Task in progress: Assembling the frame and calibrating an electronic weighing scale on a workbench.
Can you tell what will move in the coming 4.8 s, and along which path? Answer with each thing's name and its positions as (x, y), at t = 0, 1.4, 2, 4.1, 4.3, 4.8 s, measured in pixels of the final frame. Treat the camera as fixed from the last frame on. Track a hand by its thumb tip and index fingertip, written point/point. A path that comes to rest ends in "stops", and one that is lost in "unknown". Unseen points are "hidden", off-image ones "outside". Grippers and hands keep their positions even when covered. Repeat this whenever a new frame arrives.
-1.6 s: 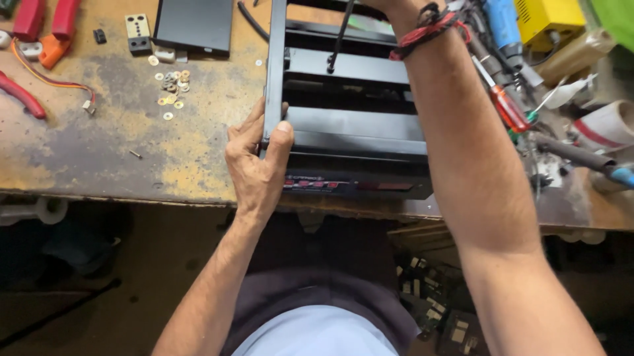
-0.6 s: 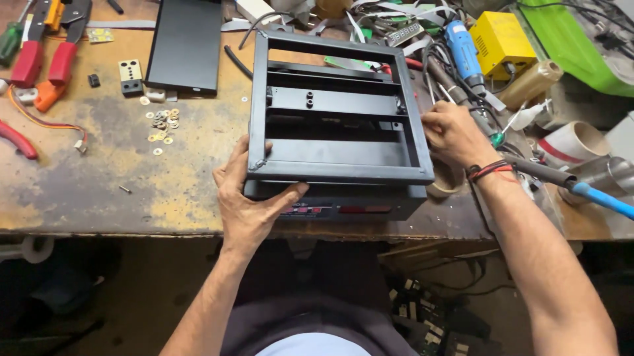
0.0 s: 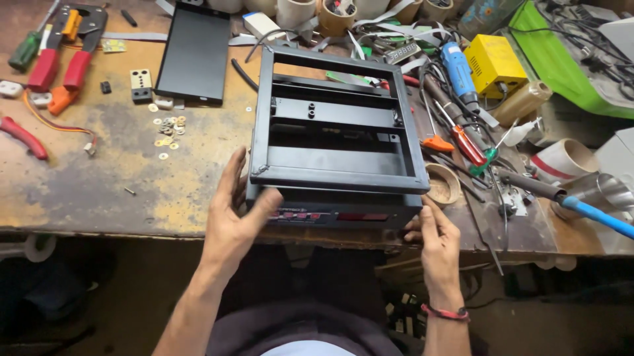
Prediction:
black metal cover tray: (194, 54) (194, 54) (194, 54) hidden (115, 19) (213, 69)
left hand: (279, 195)/(245, 149) (261, 171)/(253, 137) (294, 204)/(248, 141) unknown
right hand: (426, 209)/(418, 195) (420, 201)/(406, 201) (416, 203)/(399, 209) (422, 207)/(411, 211) stops

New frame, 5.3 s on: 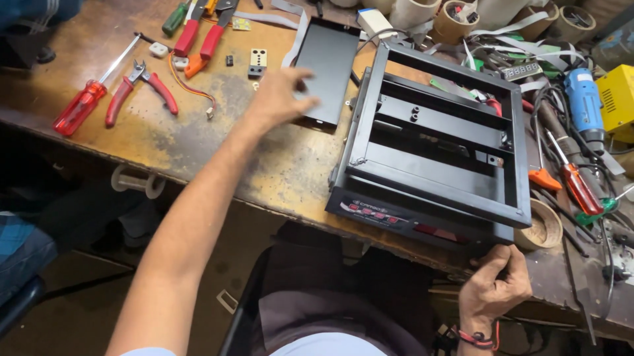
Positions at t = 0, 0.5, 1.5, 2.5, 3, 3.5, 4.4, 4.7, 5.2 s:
black electronic weighing scale: (436, 148) (435, 150) (430, 144) (433, 153) (444, 174) (449, 180) (424, 179) (422, 135) (431, 141)
small black connector block: (257, 72) (256, 69) hidden (222, 68) stops
small white connector block: (272, 84) (269, 82) hidden (238, 78) stops
left hand: (312, 101)/(310, 74) (257, 87)/(268, 55) (271, 85)/(281, 69) (333, 151)/(332, 145) (362, 170)/(369, 174) (372, 185)/(368, 158) (349, 150)/(358, 153) (351, 117)/(356, 125) (343, 151)/(337, 122)
right hand: (506, 243)/(495, 244) (505, 245)/(492, 247) (503, 249)/(495, 248) (524, 239)/(499, 240) (560, 230)/(533, 226) (525, 267)/(514, 258) (493, 274)/(500, 254) (480, 228)/(486, 222) (478, 234)/(484, 225)

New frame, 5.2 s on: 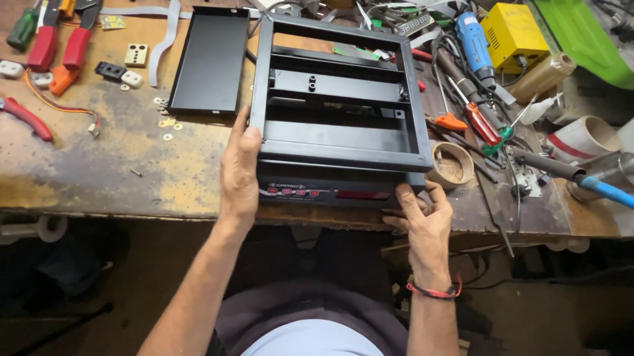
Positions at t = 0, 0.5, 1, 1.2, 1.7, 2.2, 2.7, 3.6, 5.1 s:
black metal cover tray: (211, 61) (211, 61) (211, 61) (209, 60) (171, 41) (186, 85) stops
left hand: (250, 136)/(246, 108) (247, 140)/(248, 109) (218, 128)/(215, 104) (210, 122)/(218, 98) (177, 97)/(183, 88) (212, 157)/(215, 136) (230, 175)/(229, 162) (236, 182)/(236, 164) (195, 160)/(182, 141)
right hand: (401, 187)/(408, 178) (402, 188)/(409, 180) (402, 188)/(408, 181) (403, 189)/(408, 178) (405, 191)/(411, 183) (406, 190)/(411, 184) (403, 190)/(406, 181) (397, 198)/(397, 188) (395, 200)/(405, 177)

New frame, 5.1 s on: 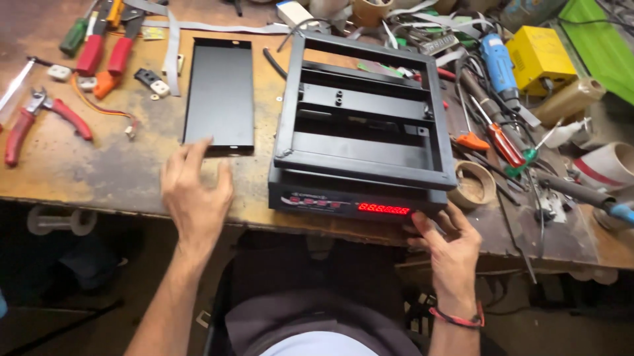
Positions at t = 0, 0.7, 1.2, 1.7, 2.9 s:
black metal cover tray: (220, 95) (223, 72) (223, 69) (225, 84) (238, 115)
left hand: (225, 165)/(215, 146) (226, 126)/(209, 115) (256, 122)/(246, 109) (258, 142)/(261, 135) (252, 113)/(252, 93)
right hand: (419, 216)/(429, 193) (430, 215)/(431, 199) (432, 218)/(432, 204) (431, 220)/(433, 198) (436, 220)/(432, 206)

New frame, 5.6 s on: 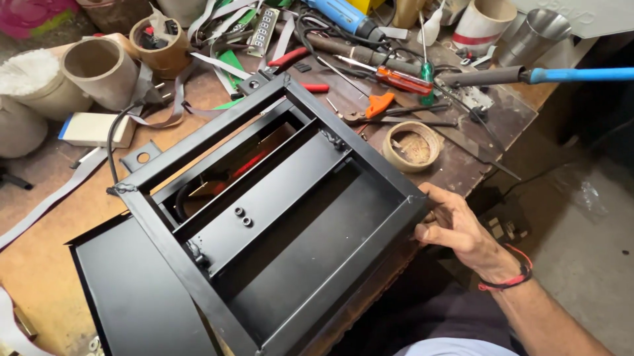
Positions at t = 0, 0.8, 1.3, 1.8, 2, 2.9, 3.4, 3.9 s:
black electronic weighing scale: (277, 218) (275, 222) (272, 212) (281, 212) (290, 202) (296, 213) stops
hexagonal iron calibration weight: hidden hidden hidden hidden (148, 302) outside outside outside
right hand: (423, 232)/(403, 200) (417, 230)/(403, 207) (409, 227)/(401, 212) (413, 229)/(403, 211) (420, 228)/(411, 197) (449, 227)/(421, 212) (449, 207)/(425, 206) (438, 214)/(437, 199)

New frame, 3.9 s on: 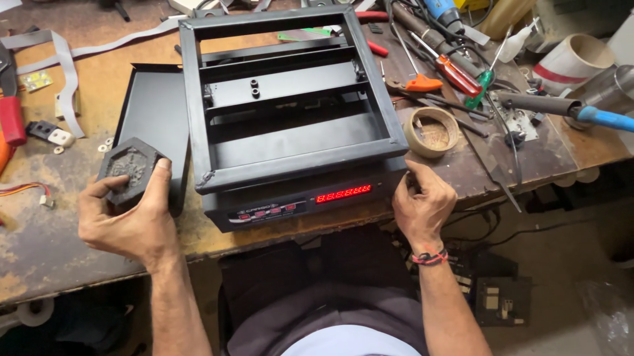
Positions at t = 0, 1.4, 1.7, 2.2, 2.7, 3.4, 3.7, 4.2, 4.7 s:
black electronic weighing scale: (292, 114) (287, 110) (283, 91) (280, 84) (280, 84) (280, 84) (280, 84) (280, 84) (286, 86)
hexagonal iron calibration weight: (131, 172) (182, 205) (177, 166) (140, 166) (215, 156) (271, 25) (264, 28) (263, 48) (263, 48)
left hand: (160, 168)/(132, 183) (179, 218)/(166, 198) (172, 176)/(163, 161) (136, 185)/(113, 183) (210, 169)/(184, 163) (287, 36)/(242, 36) (284, 39)/(235, 6) (250, 203)/(182, 172) (270, 190)/(188, 138)
right hand: (405, 174)/(409, 161) (376, 192)/(386, 179) (370, 170)/(382, 159) (401, 168)/(401, 155) (390, 184)/(396, 176) (382, 184)/(387, 183) (381, 184)/(386, 182) (371, 195)/(374, 192) (307, 227)/(309, 200)

